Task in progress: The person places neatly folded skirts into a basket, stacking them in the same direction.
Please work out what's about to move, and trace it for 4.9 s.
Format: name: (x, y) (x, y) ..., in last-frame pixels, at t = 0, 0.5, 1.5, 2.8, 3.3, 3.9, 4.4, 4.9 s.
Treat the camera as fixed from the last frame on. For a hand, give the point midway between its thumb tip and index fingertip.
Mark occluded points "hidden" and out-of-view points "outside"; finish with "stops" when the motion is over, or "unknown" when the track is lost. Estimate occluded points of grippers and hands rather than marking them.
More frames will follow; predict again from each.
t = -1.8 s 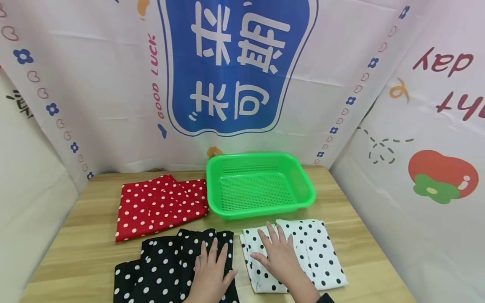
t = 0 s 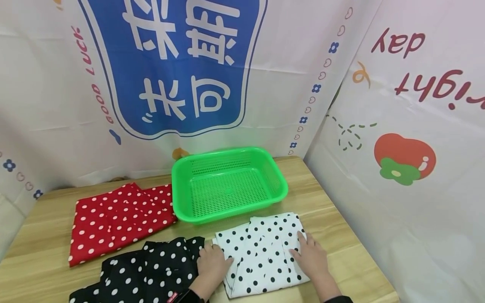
white skirt with black polka dots: (263, 254) (265, 254) (274, 255) (224, 194) (222, 183) (219, 183) (222, 187) (220, 192)
left hand: (216, 253) (219, 250) (224, 242) (178, 191) (180, 180) (181, 181) (188, 186) (188, 189)
right hand: (289, 240) (295, 237) (306, 232) (259, 176) (253, 169) (246, 169) (248, 174) (248, 180)

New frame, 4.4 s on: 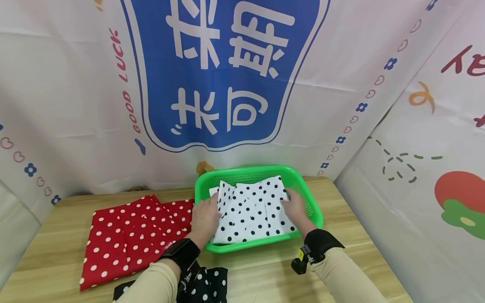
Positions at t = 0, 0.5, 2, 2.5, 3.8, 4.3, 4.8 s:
left hand: (213, 204) (213, 208) (174, 246) (164, 262) (123, 301) outside outside
right hand: (277, 194) (278, 201) (269, 218) (268, 229) (260, 262) (252, 271) (234, 286)

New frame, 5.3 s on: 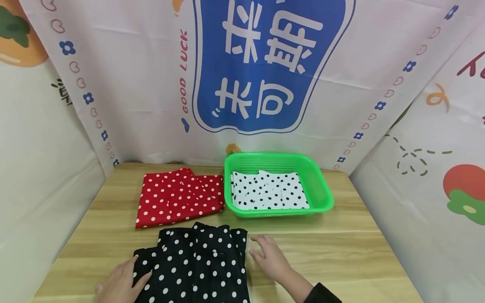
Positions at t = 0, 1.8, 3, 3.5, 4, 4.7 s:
black skirt with white polka dots: (195, 265) (193, 269) (196, 256) (202, 251) (213, 242) (223, 235)
left hand: (138, 267) (141, 277) (136, 256) (143, 250) (157, 238) (170, 230)
right hand: (243, 244) (232, 254) (237, 239) (244, 233) (256, 223) (267, 217)

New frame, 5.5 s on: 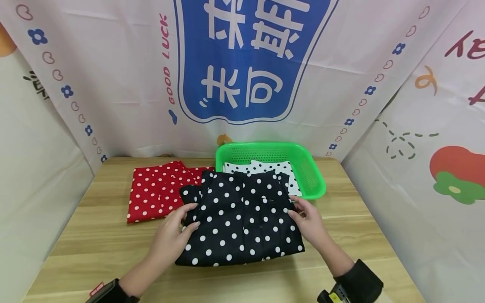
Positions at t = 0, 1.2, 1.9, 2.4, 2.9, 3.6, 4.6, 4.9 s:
black skirt with white polka dots: (242, 218) (258, 206) (261, 196) (263, 191) (265, 184) (264, 174) (261, 174) (261, 177)
left hand: (192, 215) (214, 202) (219, 195) (222, 189) (227, 184) (230, 171) (229, 174) (227, 179)
right hand: (281, 205) (294, 196) (295, 187) (296, 182) (295, 176) (290, 169) (282, 174) (283, 177)

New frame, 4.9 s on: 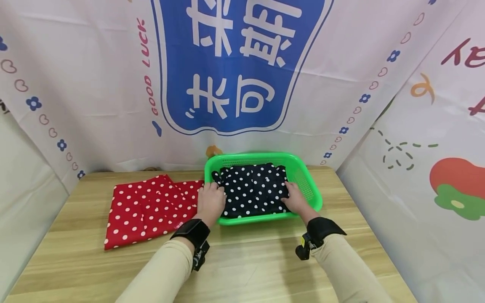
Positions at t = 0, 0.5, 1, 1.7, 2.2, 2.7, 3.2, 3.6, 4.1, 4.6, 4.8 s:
red skirt with white polka dots: (153, 208) (153, 208) (153, 208) (153, 208) (153, 208) (153, 208) (153, 208) (153, 206) (152, 213) (150, 231) (150, 241)
left hand: (217, 193) (203, 207) (173, 232) (167, 249) (150, 264) (127, 262) (123, 245) (126, 239) (124, 251) (121, 276) (121, 289)
right hand: (277, 189) (275, 195) (259, 215) (250, 233) (239, 249) (221, 266) (212, 266) (209, 262) (209, 259) stops

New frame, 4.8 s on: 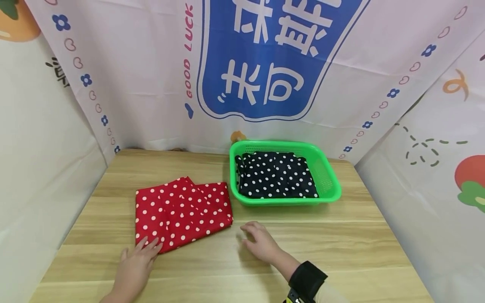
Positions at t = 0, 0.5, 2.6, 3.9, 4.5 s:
red skirt with white polka dots: (182, 214) (185, 231) (195, 254) (248, 252) (256, 253)
left hand: (154, 253) (157, 280) (145, 254) (203, 246) (210, 245)
right hand: (235, 234) (235, 231) (240, 237) (283, 237) (291, 237)

